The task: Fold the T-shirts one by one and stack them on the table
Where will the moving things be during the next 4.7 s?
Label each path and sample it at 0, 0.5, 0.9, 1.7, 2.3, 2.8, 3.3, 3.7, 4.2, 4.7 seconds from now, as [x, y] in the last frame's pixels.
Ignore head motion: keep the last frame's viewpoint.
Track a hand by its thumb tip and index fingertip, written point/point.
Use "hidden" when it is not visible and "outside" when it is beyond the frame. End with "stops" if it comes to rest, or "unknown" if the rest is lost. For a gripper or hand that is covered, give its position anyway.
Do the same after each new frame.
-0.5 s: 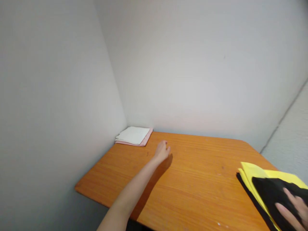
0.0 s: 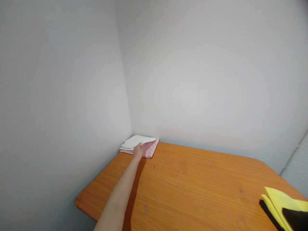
white T-shirt: [136, 142] [176, 205] [172, 208] [163, 218] outside hidden hidden [186, 211] [188, 210] [181, 212]
left hand: [146, 145]/[144, 144] [146, 205]/[157, 207] [191, 211]/[191, 215] [174, 216]/[172, 220] [161, 221]/[160, 220] [82, 196]/[89, 186] [77, 167]/[87, 147] [160, 142]/[159, 140] [181, 183]/[178, 173] outside

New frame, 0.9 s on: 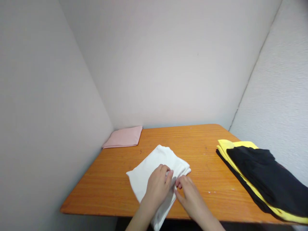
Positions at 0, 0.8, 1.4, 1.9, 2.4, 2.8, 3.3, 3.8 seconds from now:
white T-shirt: [156, 176] [150, 186] [160, 200] outside hidden [168, 175] [171, 174] [165, 177]
left hand: [171, 173]/[171, 176] [159, 181]/[158, 185] [147, 189]/[147, 189] [48, 196]/[56, 185] [19, 167]/[34, 145] [140, 128]/[139, 127] [163, 157]/[161, 150] outside
right hand: [178, 192]/[176, 193] [173, 175]/[178, 178] [179, 179]/[180, 188] outside/[296, 159] outside [185, 122]/[187, 119] [186, 140]/[189, 136] [192, 138]/[194, 137]

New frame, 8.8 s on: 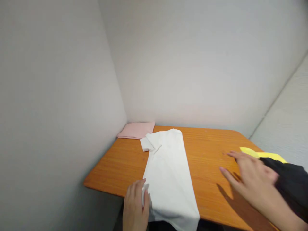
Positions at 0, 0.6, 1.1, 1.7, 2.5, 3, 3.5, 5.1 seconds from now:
white T-shirt: [168, 175] [172, 169] [173, 166] [176, 167] [180, 178] [179, 183] [186, 173] hidden
left hand: [148, 192]/[148, 182] [147, 161]/[149, 163] [147, 140]/[144, 139] [172, 132]/[170, 132] [158, 185]/[167, 172] [158, 213]/[164, 211] [163, 146]/[163, 151] [197, 139]/[194, 135]
right hand: [213, 166]/[212, 153] [172, 151]/[171, 144] [161, 151]/[161, 144] [159, 168]/[161, 156] [228, 223]/[214, 197] [219, 224]/[202, 213] [212, 164]/[209, 167] unknown

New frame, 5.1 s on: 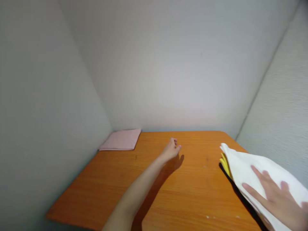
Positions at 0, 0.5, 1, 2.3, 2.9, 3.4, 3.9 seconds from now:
pink T-shirt: [121, 140] [129, 155] [141, 177] [123, 210] [143, 227] [150, 143] [138, 138]

